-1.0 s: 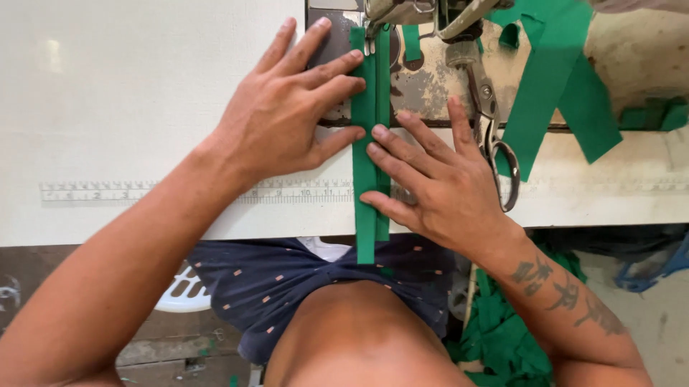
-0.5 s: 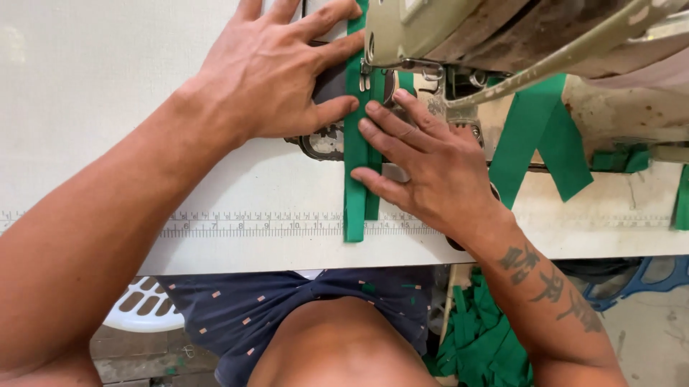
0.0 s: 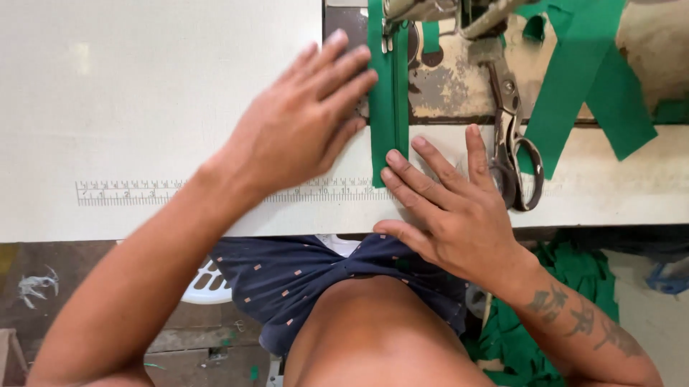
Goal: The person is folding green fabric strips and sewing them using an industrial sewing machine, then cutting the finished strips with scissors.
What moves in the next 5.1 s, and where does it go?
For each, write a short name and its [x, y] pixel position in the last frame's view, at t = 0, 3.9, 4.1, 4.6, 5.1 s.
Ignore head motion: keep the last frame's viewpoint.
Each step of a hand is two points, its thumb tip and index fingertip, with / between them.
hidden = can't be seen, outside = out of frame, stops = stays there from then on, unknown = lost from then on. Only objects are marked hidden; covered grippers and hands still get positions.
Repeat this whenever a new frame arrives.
green zipper with sewn fabric strip: [389, 70] [137, 63] [119, 122] [174, 205] [201, 201]
large metal scissors: [508, 124] [508, 124] [493, 129] [380, 276] [371, 268]
left hand: [371, 120]/[380, 72] [251, 82]/[157, 31] [289, 177]/[267, 108] [306, 205]/[256, 154] [302, 207]/[266, 157]
right hand: [371, 226]/[378, 170] [519, 134]/[552, 85] [493, 179]/[519, 131] [461, 323]/[425, 272] [396, 333]/[396, 252]

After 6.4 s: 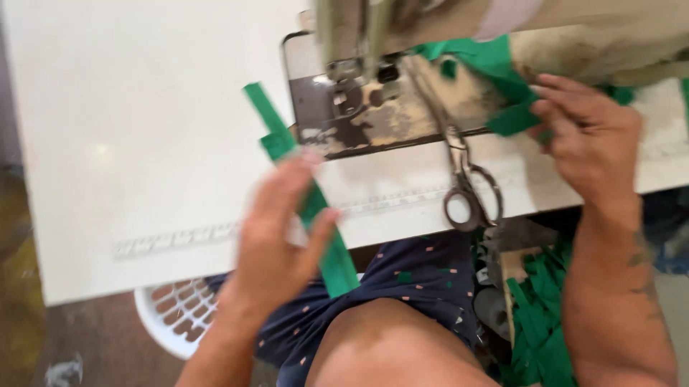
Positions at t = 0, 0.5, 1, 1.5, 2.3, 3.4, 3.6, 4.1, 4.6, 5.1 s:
green zipper with sewn fabric strip: [305, 191] [280, 195] [280, 195] [280, 195] [280, 195] [280, 195] [280, 195] [280, 195] [311, 219] [327, 213]
green fabric strip: [519, 116] [534, 152] [419, 334] [448, 269] [370, 264] [383, 261] [378, 260] [362, 251] [344, 244] [356, 231]
left hand: [337, 212]/[319, 163] [413, 241]/[443, 234] [406, 367]/[440, 320] [399, 315]/[404, 242] [388, 265]/[352, 182] [377, 261]/[372, 260] [389, 276]/[374, 245] [335, 201]/[335, 205] [312, 167]/[307, 173] [337, 145]/[330, 148]
right hand: [537, 103]/[535, 96] [555, 172]/[549, 191] [482, 332]/[466, 317] [543, 235]/[536, 216] [385, 269]/[387, 226] [391, 258]/[392, 237] [389, 251]/[392, 243] [371, 286]/[370, 274] [356, 279]/[364, 282] [368, 275]/[370, 282]

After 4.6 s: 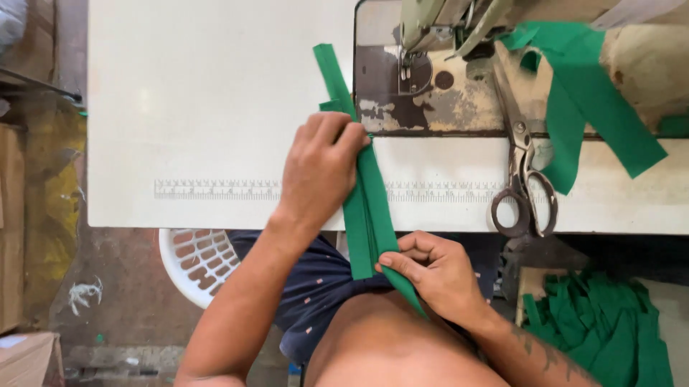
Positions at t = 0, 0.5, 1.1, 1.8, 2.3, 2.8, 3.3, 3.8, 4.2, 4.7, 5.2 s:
green zipper with sewn fabric strip: [354, 188] [371, 184] [371, 184] [372, 197] [394, 151] [395, 148] [397, 149] [397, 130] [397, 119] [397, 117] [393, 145]
green fabric strip: [382, 220] [396, 213] [393, 217] [393, 213] [413, 172] [413, 164] [412, 166] [417, 153] [414, 155] [415, 156] [422, 157]
left hand: [364, 135]/[357, 140] [393, 117]/[384, 119] [392, 119]/[386, 122] [393, 178]/[383, 132] [410, 163]/[403, 113] [405, 171]/[400, 124] [404, 169]/[401, 125] [406, 146]/[404, 99] [405, 133]/[403, 86] [405, 135]/[403, 87] [409, 133]/[401, 109]
right hand: [383, 258]/[390, 262] [395, 257]/[395, 264] [391, 256]/[390, 265] [415, 272]/[418, 245] [407, 189]/[406, 126] [410, 183]/[405, 120] [409, 184]/[405, 121] [411, 163]/[407, 100] [412, 151]/[410, 87] [411, 152]/[410, 87] [439, 71]/[461, 61]

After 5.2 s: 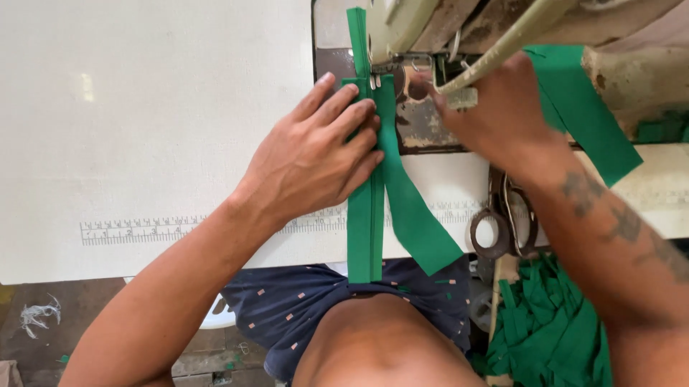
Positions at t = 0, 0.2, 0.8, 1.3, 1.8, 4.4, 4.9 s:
green zipper with sewn fabric strip: [366, 177] [362, 194] [358, 191] [357, 193] [357, 174] [360, 183] [360, 183]
green fabric strip: [398, 183] [393, 183] [389, 183] [385, 191] [391, 183] [400, 202] [400, 202]
left hand: [383, 156]/[372, 129] [385, 161]/[371, 134] [384, 163]/[368, 129] [381, 166]/[370, 126] [378, 153]/[373, 110] outside unknown
right hand: [412, 81]/[435, 67] [414, 75]/[414, 33] [646, 142]/[662, 121] [622, 152]/[667, 111] [445, 87]/[451, 62] unknown

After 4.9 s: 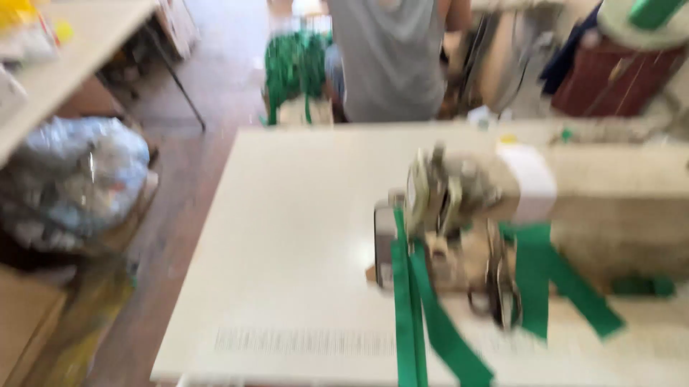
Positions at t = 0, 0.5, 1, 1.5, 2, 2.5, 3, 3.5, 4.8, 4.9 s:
green zipper with sewn fabric strip: [407, 301] [407, 301] [404, 278] [404, 284] [402, 285] [401, 283] [401, 265] [398, 246] stops
green fabric strip: [433, 317] [433, 317] [432, 306] [422, 313] [424, 315] [418, 319] [418, 307] [417, 284] [418, 273] [418, 273]

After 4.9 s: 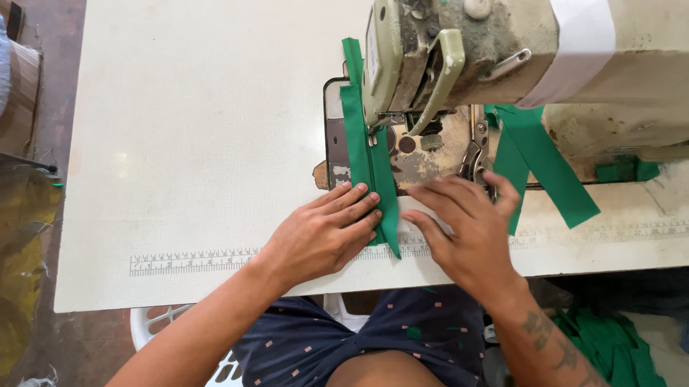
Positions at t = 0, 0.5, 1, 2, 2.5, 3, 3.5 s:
green zipper with sewn fabric strip: [360, 145] [357, 139] [355, 112] [353, 109] [350, 97] [349, 59] [354, 47]
green fabric strip: [384, 177] [381, 172] [380, 148] [379, 145] [375, 138] [362, 62] [363, 68]
left hand: [372, 237]/[380, 215] [364, 246]/[376, 225] [361, 208]/[373, 194] [361, 204]/[372, 190] [362, 208]/[374, 187] [361, 171]/[374, 149] [357, 98]/[367, 72]
right hand: [403, 218]/[406, 199] [377, 247]/[368, 212] [383, 217]/[380, 178] [377, 247]/[372, 197] [370, 244]/[366, 189] [371, 207]/[368, 154] [380, 212]/[392, 165]

